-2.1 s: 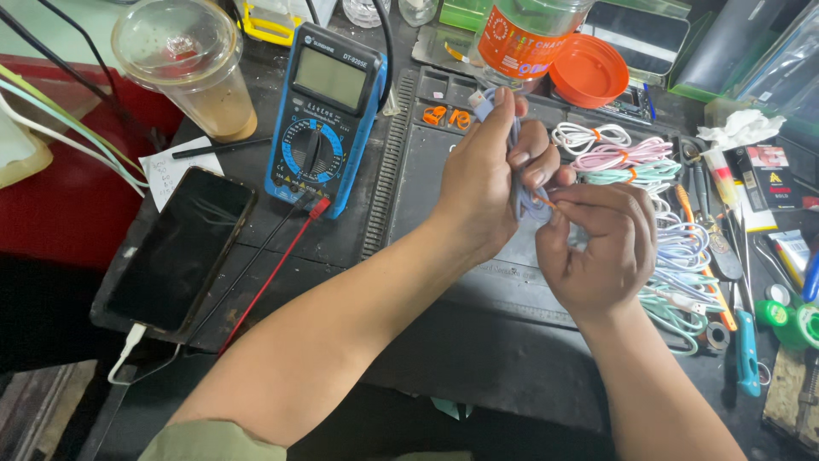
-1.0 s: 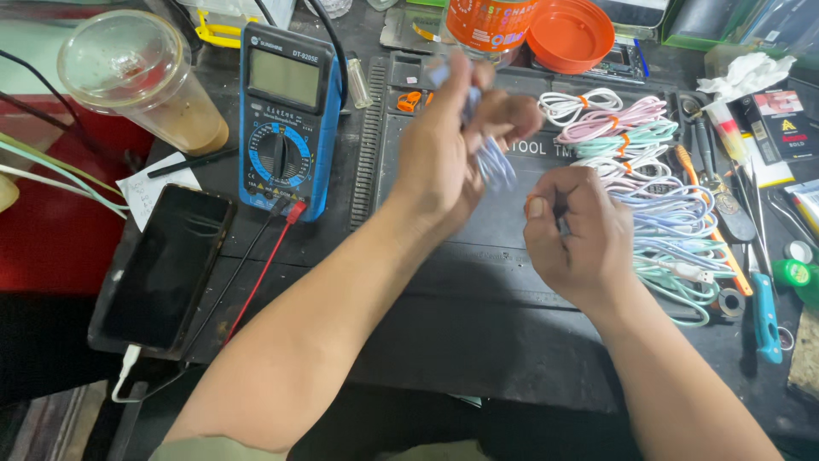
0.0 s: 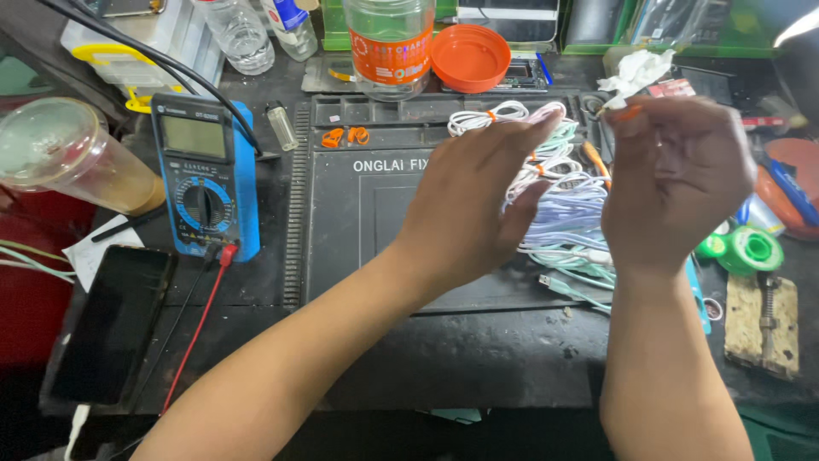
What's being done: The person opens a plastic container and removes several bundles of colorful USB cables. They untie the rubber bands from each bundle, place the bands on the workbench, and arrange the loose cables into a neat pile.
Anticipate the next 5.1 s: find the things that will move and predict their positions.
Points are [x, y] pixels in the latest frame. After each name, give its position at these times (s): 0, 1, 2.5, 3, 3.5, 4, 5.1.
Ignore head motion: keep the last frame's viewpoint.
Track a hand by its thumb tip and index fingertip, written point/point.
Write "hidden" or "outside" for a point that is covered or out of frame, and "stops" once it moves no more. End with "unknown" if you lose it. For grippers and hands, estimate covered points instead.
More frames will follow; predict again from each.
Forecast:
orange rubber band: [627, 114] [459, 159] [459, 173] [387, 135] [375, 131] hidden [464, 175]
left hand: [544, 191]/[558, 123] [442, 164]/[450, 155] [443, 181]/[434, 174] [377, 142]/[377, 148] [355, 133]/[359, 145] [364, 141]/[380, 142] [452, 182]/[462, 176]
right hand: [633, 115]/[640, 114] [471, 175]/[478, 163] [474, 178]/[481, 187] [486, 157]/[503, 177] [479, 160]/[499, 183] [541, 128]/[556, 153] [470, 177]/[467, 159]

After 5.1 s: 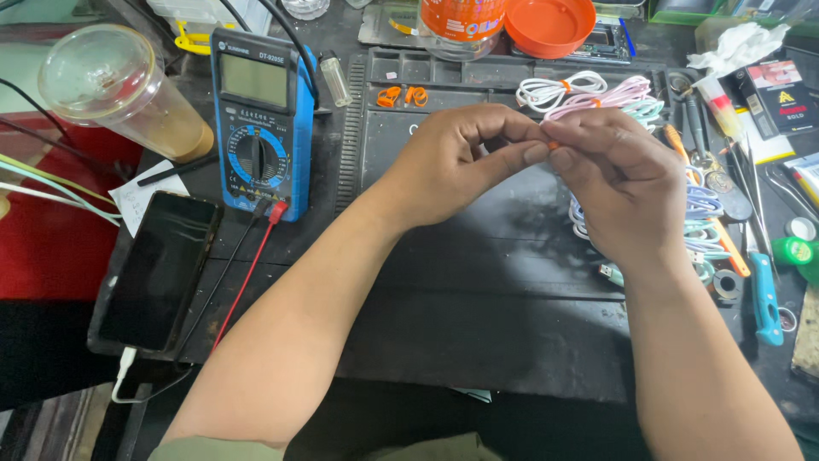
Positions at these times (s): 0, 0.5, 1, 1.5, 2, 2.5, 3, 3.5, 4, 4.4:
mint green USB cable: [641, 113] [641, 113] [641, 113] [641, 113] [641, 113] [641, 113] [609, 119] [744, 50] [512, 102] [534, 120]
orange rubber band: [553, 146] [551, 155] [549, 139] [545, 143] [441, 90] [442, 97] stops
orange rubber band: [612, 124] [612, 124] [612, 124] [612, 124] [612, 124] [612, 124] [610, 122] [733, 66] [558, 117] [555, 125]
left hand: [542, 153]/[550, 148] [546, 164]/[543, 159] [545, 149]/[533, 144] [532, 150]/[529, 147] [421, 91]/[436, 97] [427, 83]/[453, 68] [555, 222]/[542, 205] [572, 265]/[591, 204] [535, 127]/[527, 108] [539, 133]/[542, 108]
right hand: [556, 149]/[555, 128] [556, 159]/[561, 159] [560, 150]/[563, 159] [555, 141]/[572, 151] [659, 97]/[671, 116] [698, 88]/[715, 77] [621, 132]/[621, 105] [738, 88]/[751, 66] [593, 126]/[572, 110] [595, 128]/[539, 137]

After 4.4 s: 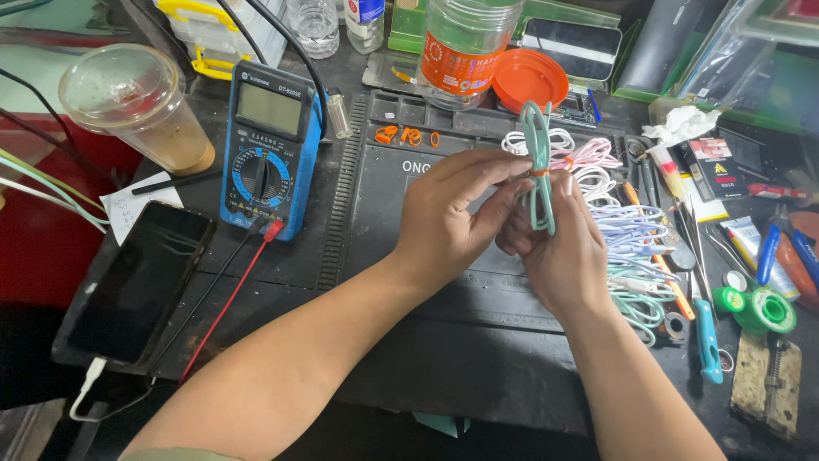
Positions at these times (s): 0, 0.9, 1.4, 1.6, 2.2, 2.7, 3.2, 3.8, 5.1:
mint green USB cable: [539, 169] [540, 172] [480, 187] [475, 196] [481, 190] [482, 208] [469, 209] [454, 194] [561, 196]
orange rubber band: [540, 173] [542, 189] [486, 200] [477, 202] hidden hidden [483, 223] [480, 215] [776, 142]
left hand: [527, 178]/[531, 158] [526, 192]/[529, 190] [522, 153]/[543, 167] [497, 143]/[507, 193] [471, 142]/[515, 196] [513, 168]/[521, 203] [500, 149]/[492, 210] [473, 128]/[472, 192] [563, 210]/[547, 172]
right hand: [571, 179]/[524, 182] [525, 219]/[516, 223] [508, 209]/[499, 185] [512, 204]/[516, 184] [491, 196]/[487, 199] [495, 219]/[499, 202] [498, 226]/[501, 231] [484, 230]/[488, 234] [761, 144]/[756, 146]

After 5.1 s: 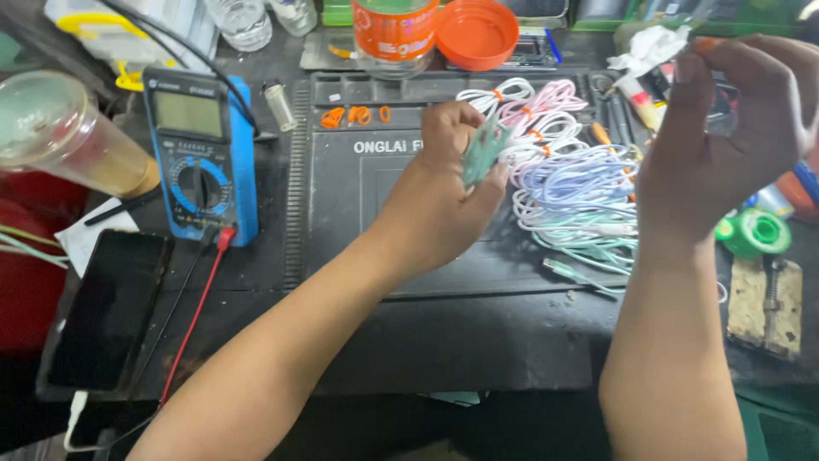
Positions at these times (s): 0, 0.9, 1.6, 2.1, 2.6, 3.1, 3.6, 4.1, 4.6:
mint green USB cable: [484, 151] [579, 184] stops
pink USB cable: [534, 109] [534, 109] [534, 109] [534, 109] [534, 109] [523, 109] [417, 90] [412, 136] [388, 129]
orange rubber band: [705, 45] [482, 143] [490, 157] hidden hidden hidden [376, 117] stops
orange rubber band: [527, 111] [527, 111] [527, 111] [527, 111] [527, 111] [534, 105] [499, 120] [460, 137] [413, 157]
left hand: [503, 166]/[482, 126] [468, 151]/[490, 129] [470, 164]/[475, 149] [364, 109]/[376, 119] [370, 104]/[377, 97] [431, 137]/[416, 138] [402, 88]/[443, 85] [412, 103]/[441, 117] [393, 87]/[419, 121]
right hand: [697, 52]/[696, 55] [484, 148]/[482, 161] [466, 152]/[480, 162] [506, 123]/[540, 125] [633, 67]/[635, 64] [541, 109]/[530, 100] [456, 113]/[454, 99] [433, 144]/[425, 150] [423, 173]/[433, 174]

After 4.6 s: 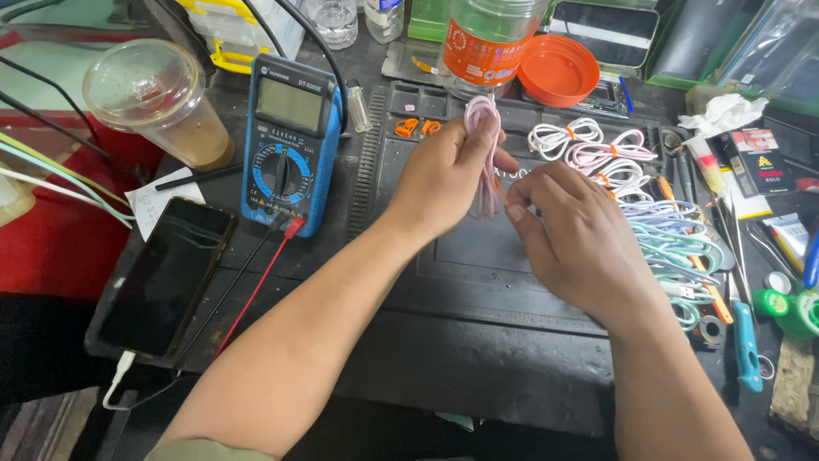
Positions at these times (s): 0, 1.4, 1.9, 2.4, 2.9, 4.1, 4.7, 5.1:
pink USB cable: [484, 156] [445, 121] [589, 168] [712, 232] stops
orange rubber band: [499, 187] hidden outside [772, 112] [580, 190] [574, 190] [573, 177] [569, 179]
left hand: [500, 119]/[509, 153] [454, 134]/[453, 101] [587, 200]/[577, 148] [684, 186]/[696, 131] [564, 176]/[587, 178] [562, 189]/[570, 182] [557, 174]/[565, 170] [560, 175]/[564, 127]
right hand: [508, 204]/[515, 206] [471, 233]/[467, 247] outside [747, 135]/[746, 122] [596, 200]/[572, 197] [561, 199]/[587, 175] [564, 184]/[573, 178] [574, 179]/[573, 177]

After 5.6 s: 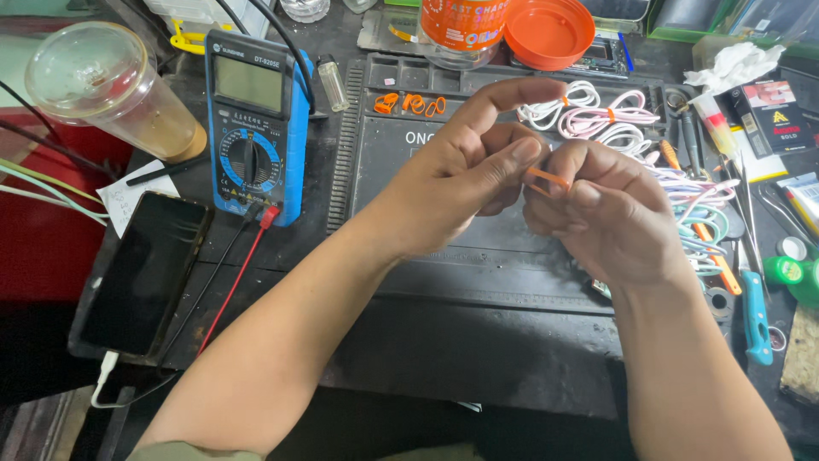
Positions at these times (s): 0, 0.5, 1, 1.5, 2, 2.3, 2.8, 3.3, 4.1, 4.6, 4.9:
white USB cable bundle: [627, 141] [627, 141] [627, 141] [627, 141] [627, 141] [627, 141] [613, 120] [654, 101] [515, 119] [544, 117] [533, 135]
orange rubber band: [548, 179] [556, 139] [545, 143] hidden hidden hidden [415, 103] stops
left hand: [531, 147]/[561, 95] [538, 153]/[545, 123] [533, 155]/[546, 128] [438, 98]/[433, 99] [443, 87]/[442, 94] [499, 132]/[480, 142] [555, 238]/[526, 232] [544, 193]/[519, 182] [533, 157]/[550, 128] [518, 171]/[541, 93] [517, 169]/[540, 111]
right hand: [572, 187]/[557, 197] [566, 143]/[563, 151] [566, 136]/[557, 149] [632, 104]/[632, 123] [736, 79]/[736, 80] [637, 153]/[623, 138] [646, 138]/[633, 111] [679, 107]/[671, 103] [541, 143]/[527, 129] [540, 142]/[532, 144] [524, 177]/[550, 209]

